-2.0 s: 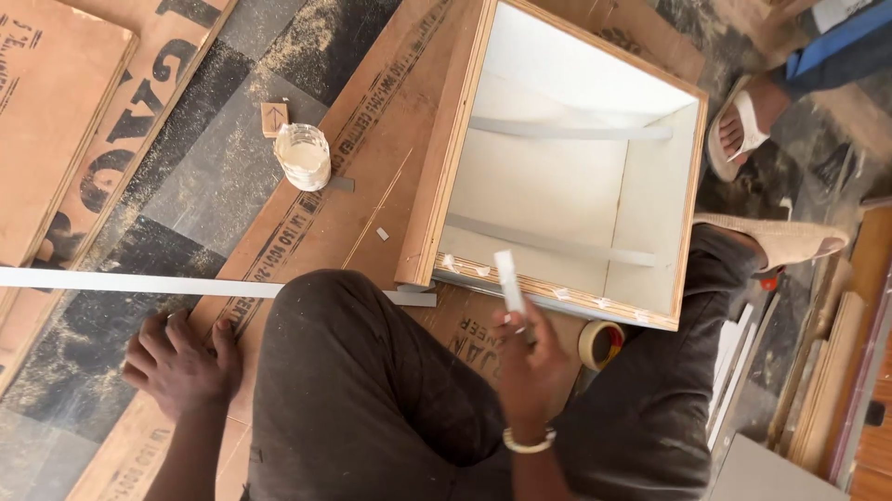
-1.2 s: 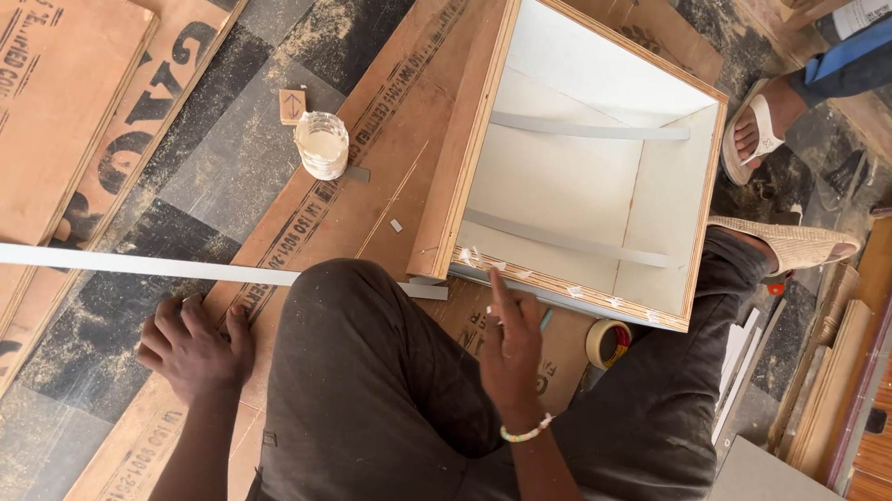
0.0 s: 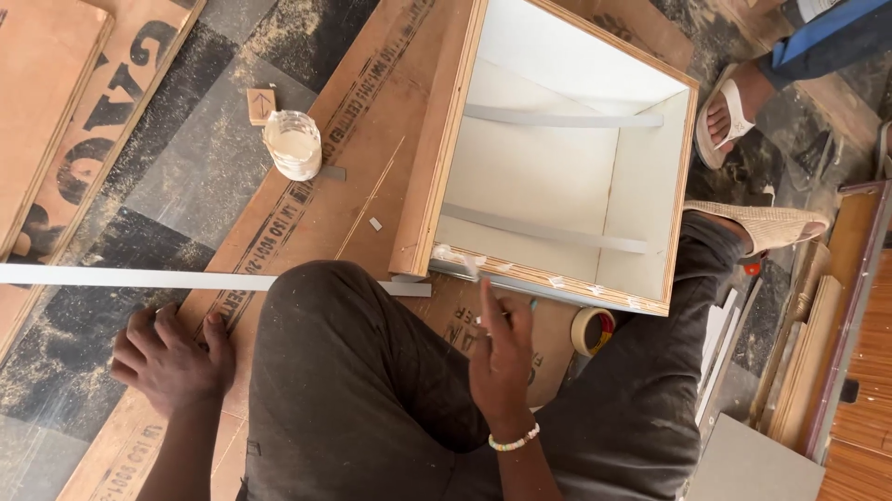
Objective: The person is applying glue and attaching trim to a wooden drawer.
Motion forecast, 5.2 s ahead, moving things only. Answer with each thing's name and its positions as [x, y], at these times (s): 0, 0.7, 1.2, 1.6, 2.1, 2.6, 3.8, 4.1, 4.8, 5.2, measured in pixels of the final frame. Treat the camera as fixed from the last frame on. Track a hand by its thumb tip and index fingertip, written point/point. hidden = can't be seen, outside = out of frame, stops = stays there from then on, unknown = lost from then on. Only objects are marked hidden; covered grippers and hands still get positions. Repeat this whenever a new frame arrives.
small grey strip used as glue spreader: [477, 276] [453, 272] [520, 274] [571, 283] [512, 284] [517, 291] [497, 267] [459, 261] [539, 265] [540, 259]
right hand: [486, 324]/[488, 279] [456, 316]/[465, 272] [521, 322]/[535, 281] [554, 327]/[573, 287] [510, 320]/[517, 284] [526, 319]/[522, 289] [504, 312]/[505, 266] [471, 311]/[473, 260] [526, 311]/[539, 268] [528, 304]/[541, 261]

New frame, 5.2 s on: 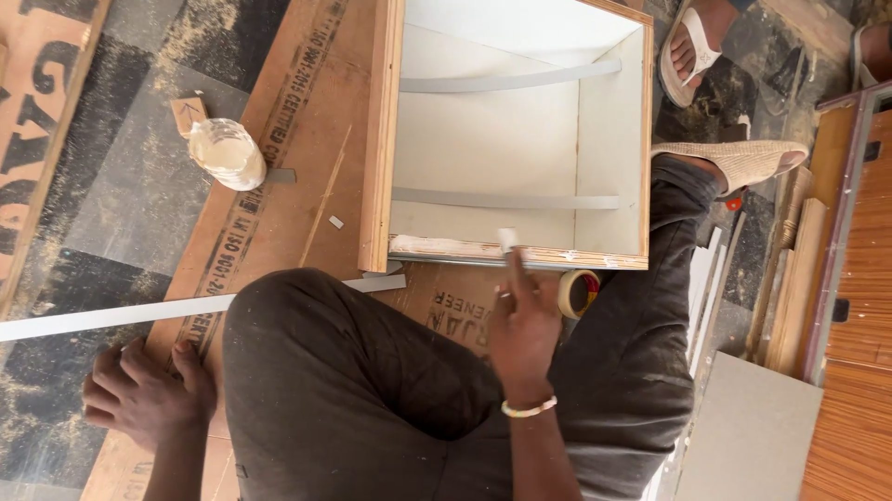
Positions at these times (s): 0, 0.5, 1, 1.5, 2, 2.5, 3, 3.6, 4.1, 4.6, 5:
small grey strip used as glue spreader: [510, 246] [543, 244] [581, 250] [607, 245] [536, 253] [547, 269] [497, 268] [474, 263] [405, 253] [407, 257] [495, 266]
left hand: [179, 350]/[142, 361] [176, 352]/[142, 361] [173, 358]/[141, 367] [175, 357]/[142, 363] [187, 351]/[156, 357] [185, 351]/[156, 359] [184, 346]/[148, 352] [186, 339]/[141, 339] stops
right hand: [504, 294]/[511, 249] [539, 291]/[547, 244] [568, 290]/[581, 251] [597, 282]/[615, 250] [534, 301]/[548, 256] [544, 310]/[564, 273] [496, 311]/[505, 263] [473, 308]/[476, 267] [422, 298]/[413, 252] [422, 298]/[417, 254] [509, 293]/[500, 262]

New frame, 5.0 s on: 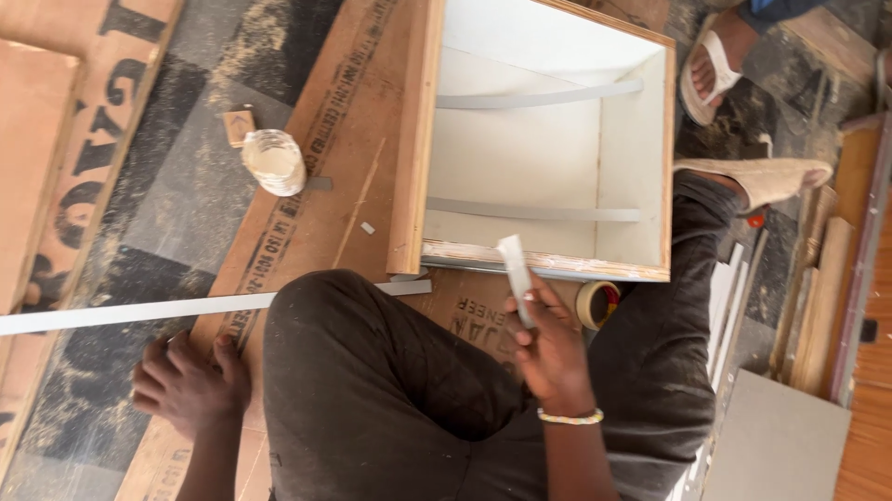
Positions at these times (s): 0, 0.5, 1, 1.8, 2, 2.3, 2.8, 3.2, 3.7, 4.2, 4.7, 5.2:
small grey strip used as glue spreader: [517, 271] [594, 266] [553, 266] [481, 257] [444, 259] [454, 257] [450, 256] [527, 242] [656, 279] [626, 287] [638, 298] [620, 279]
left hand: [220, 336]/[177, 339] [216, 347]/[188, 355] [213, 347]/[186, 355] [214, 345]/[174, 350] [213, 345]/[166, 346] [231, 306]/[198, 295] [410, 133]/[406, 126] [384, 132]/[386, 139] [390, 121]/[382, 131] [390, 124]/[391, 129] [407, 115]/[412, 119] [401, 115]/[405, 122]
right hand: [530, 298]/[522, 267] [591, 311]/[599, 271] [553, 314]/[564, 265] [492, 306]/[489, 260] [476, 303]/[457, 256] [480, 298]/[457, 256] [458, 305]/[456, 251] [515, 296]/[527, 243] [636, 318]/[660, 282] [627, 323]/[647, 292] [645, 321]/[643, 302] [620, 316]/[637, 283]

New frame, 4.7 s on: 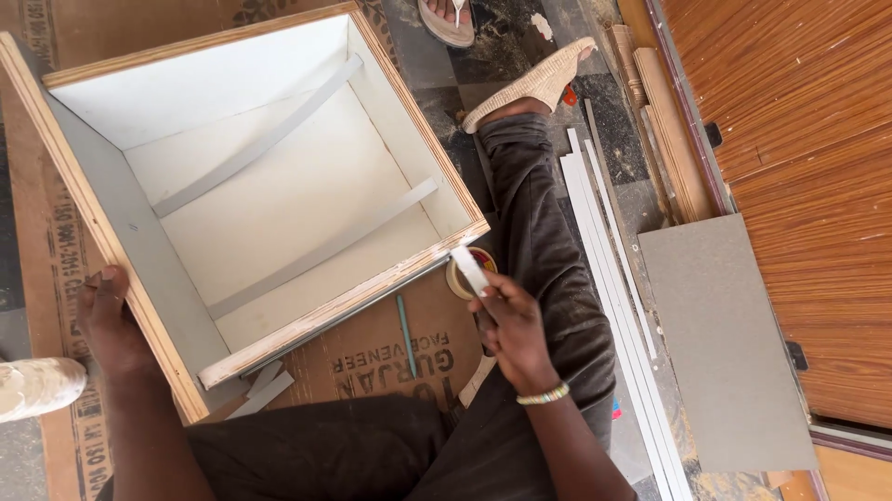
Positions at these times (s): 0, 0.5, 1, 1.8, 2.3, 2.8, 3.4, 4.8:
small grey strip used as glue spreader: [471, 271] [436, 272] [457, 272] [465, 249] [503, 224] [479, 240] [477, 238] [455, 254]
right hand: [488, 289]/[478, 271] [462, 301]/[447, 268] [471, 294]/[458, 255] [485, 296]/[473, 254] [516, 271]/[505, 232] [500, 278]/[490, 241] [495, 277]/[486, 242] [463, 300]/[454, 278]

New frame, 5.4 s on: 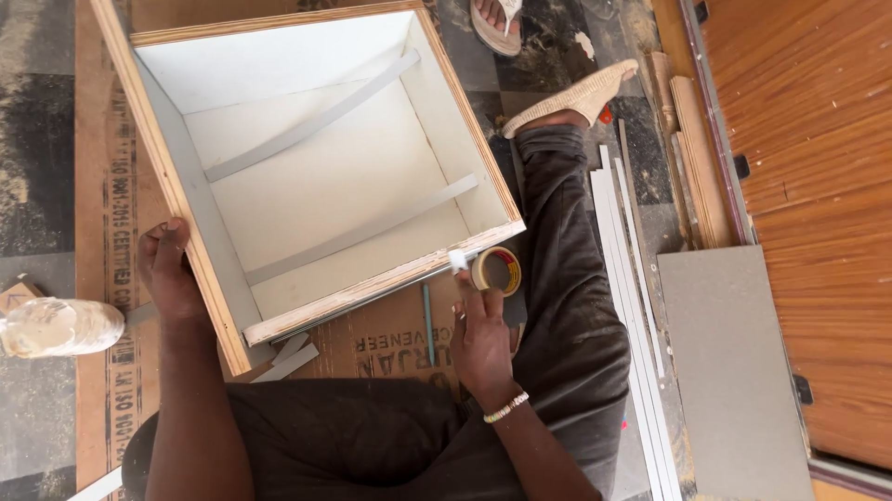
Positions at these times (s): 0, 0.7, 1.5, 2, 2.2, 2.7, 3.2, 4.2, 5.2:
small grey strip used as glue spreader: [460, 266] [490, 270] [478, 260] [431, 271] [432, 273] [397, 283] [436, 256] [529, 236] [268, 351]
right hand: [460, 308]/[461, 273] [508, 291]/[500, 276] [475, 305]/[469, 289] [432, 314]/[425, 268] [436, 330]/[434, 282] [419, 343]/[401, 314] [445, 313]/[443, 275] [546, 282]/[536, 238] [319, 394]/[293, 345]

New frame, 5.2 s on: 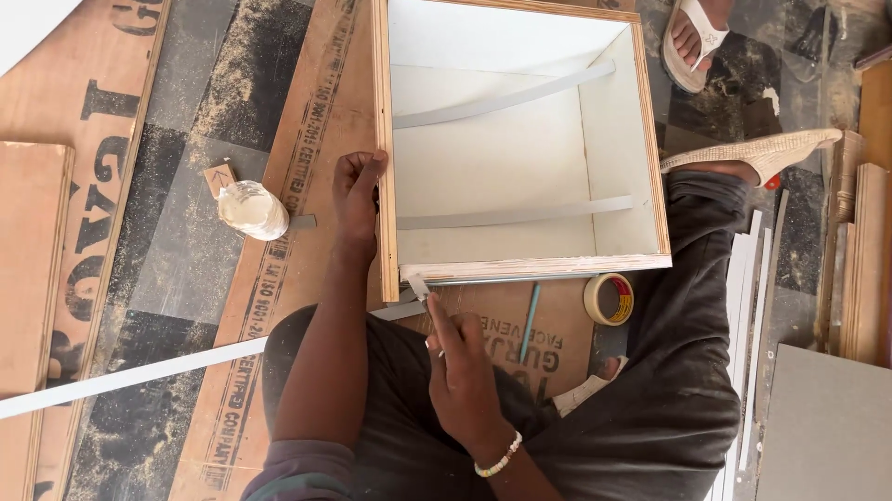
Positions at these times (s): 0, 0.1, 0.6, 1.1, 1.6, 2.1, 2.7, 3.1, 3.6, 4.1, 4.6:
small grey strip used as glue spreader: [420, 288] [445, 286] [458, 288] [423, 309] [450, 289] [437, 295] [458, 289] [415, 301] [417, 291] [584, 330] [427, 364]
left hand: [378, 152]/[373, 163] [379, 152]/[374, 163] [382, 154]/[375, 164] [380, 153]/[373, 163] [380, 157]/[373, 166] [379, 155]/[372, 165] [379, 155]/[372, 165] [377, 156]/[370, 165] [378, 155]/[370, 165] [379, 162]/[374, 167] [422, 417]/[415, 373]
right hand: [444, 344]/[446, 291] [449, 337]/[452, 290] [470, 343]/[473, 293] [445, 354]/[439, 310] [452, 336]/[459, 295] [452, 341]/[457, 298] [470, 343]/[469, 293] [435, 350]/[430, 299] [436, 344]/[431, 295] [591, 357]/[593, 336] [441, 390]/[439, 364]

